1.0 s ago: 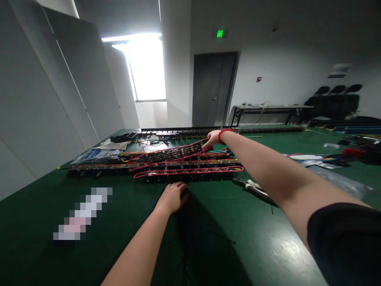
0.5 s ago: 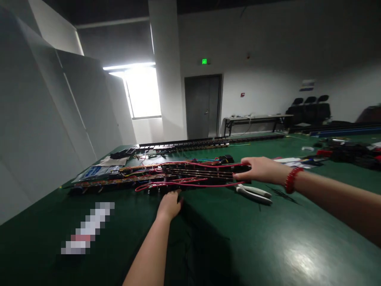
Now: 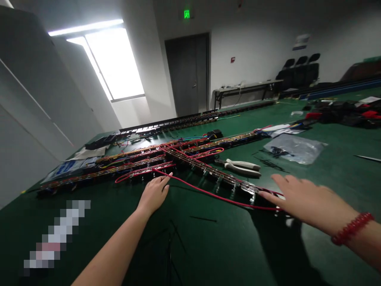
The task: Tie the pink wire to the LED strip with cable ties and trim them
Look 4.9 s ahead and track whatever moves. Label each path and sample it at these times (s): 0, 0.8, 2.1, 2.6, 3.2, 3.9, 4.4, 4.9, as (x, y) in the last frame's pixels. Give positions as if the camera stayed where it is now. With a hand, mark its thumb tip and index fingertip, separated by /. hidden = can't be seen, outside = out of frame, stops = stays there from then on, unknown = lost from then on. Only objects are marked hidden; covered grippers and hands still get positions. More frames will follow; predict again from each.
black LED strip with pink wire: (225, 180) (225, 175) (228, 192) (228, 191) (230, 189) (237, 190) (233, 190) (234, 189)
left hand: (171, 186)/(170, 178) (159, 180)/(159, 167) (163, 200)/(159, 193) (164, 201)/(160, 193) (164, 204)/(161, 197) (182, 207)/(177, 205) (181, 207)/(179, 202) (168, 204)/(169, 197)
right hand: (257, 188)/(264, 183) (213, 181)/(212, 170) (222, 197)/(218, 187) (222, 195)/(218, 185) (222, 195)/(219, 185) (221, 200)/(218, 188) (208, 201)/(209, 190) (197, 209)/(194, 196)

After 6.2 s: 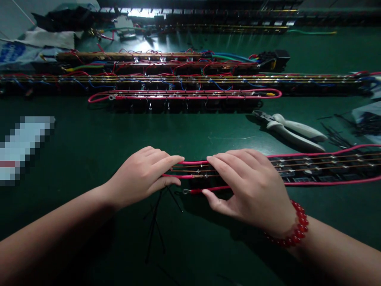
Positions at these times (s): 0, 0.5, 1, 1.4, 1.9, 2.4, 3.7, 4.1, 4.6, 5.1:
black LED strip with pink wire: (280, 169) (273, 169) (278, 169) (279, 170) (280, 170) (281, 170) (279, 173) (281, 174) (288, 175) (296, 174)
black cable tie: (156, 209) (156, 209) (156, 209) (156, 209) (156, 203) (170, 200) (196, 209) (212, 190) (220, 185) (221, 182)
left hand: (181, 180)/(181, 161) (156, 163)/(157, 165) (176, 184)/(174, 176) (154, 177)/(174, 175) (162, 176)/(175, 178) (166, 179)/(170, 181) (187, 203)/(190, 204) (179, 177)/(180, 162) (177, 183)/(180, 162) (181, 180)/(182, 165)
right hand: (205, 184)/(208, 160) (203, 179)/(206, 155) (209, 169)/(213, 147) (209, 168)/(212, 147) (209, 168)/(213, 148) (209, 168)/(212, 148) (201, 216)/(202, 208) (218, 192)/(212, 192) (216, 189)/(213, 188) (225, 185)/(220, 184)

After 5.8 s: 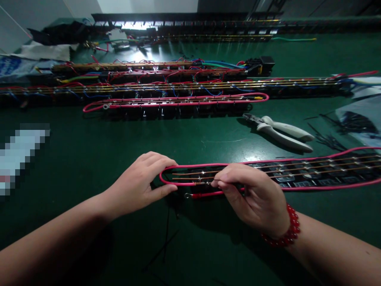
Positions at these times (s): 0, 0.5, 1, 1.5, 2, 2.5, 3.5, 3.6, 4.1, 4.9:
black LED strip with pink wire: (277, 173) (274, 173) (275, 173) (274, 174) (275, 173) (261, 174) (264, 175) (264, 175) (263, 178) (271, 179)
black cable tie: (208, 184) (204, 182) (194, 178) (193, 178) (195, 178) (198, 177) (204, 192) (202, 190) (190, 182) (188, 177)
left hand: (176, 184)/(176, 169) (176, 184)/(176, 169) (178, 184)/(177, 170) (177, 184)/(177, 170) (178, 184)/(178, 169) (180, 185)/(178, 168) (177, 184)/(181, 165) (177, 184)/(181, 165) (180, 195)/(182, 175) (189, 168)/(189, 163)
right hand: (220, 183)/(219, 181) (217, 184)/(212, 184) (206, 191)/(199, 187) (205, 194)/(199, 186) (213, 192)/(201, 187) (208, 191)/(205, 191) (212, 209)/(212, 208) (212, 207)/(211, 206) (203, 199)/(201, 199) (191, 192)/(191, 192)

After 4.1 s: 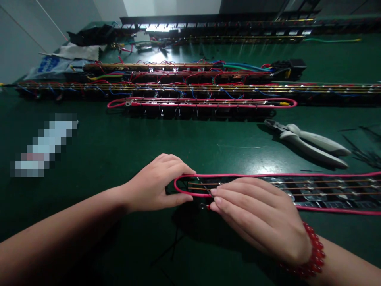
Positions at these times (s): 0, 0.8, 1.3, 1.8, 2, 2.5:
black LED strip with pink wire: (287, 191) (298, 194) (278, 189) stops
black cable tie: (204, 185) (202, 180) (208, 186) (211, 188) stops
left hand: (192, 197)/(195, 178) (203, 171)/(204, 166) (199, 180)/(206, 183) (202, 187)/(216, 185) (202, 185)/(217, 185) (202, 186)/(214, 186)
right hand: (217, 204)/(215, 204) (205, 196)/(205, 196) (216, 197)/(213, 192) (215, 193)/(215, 192) stops

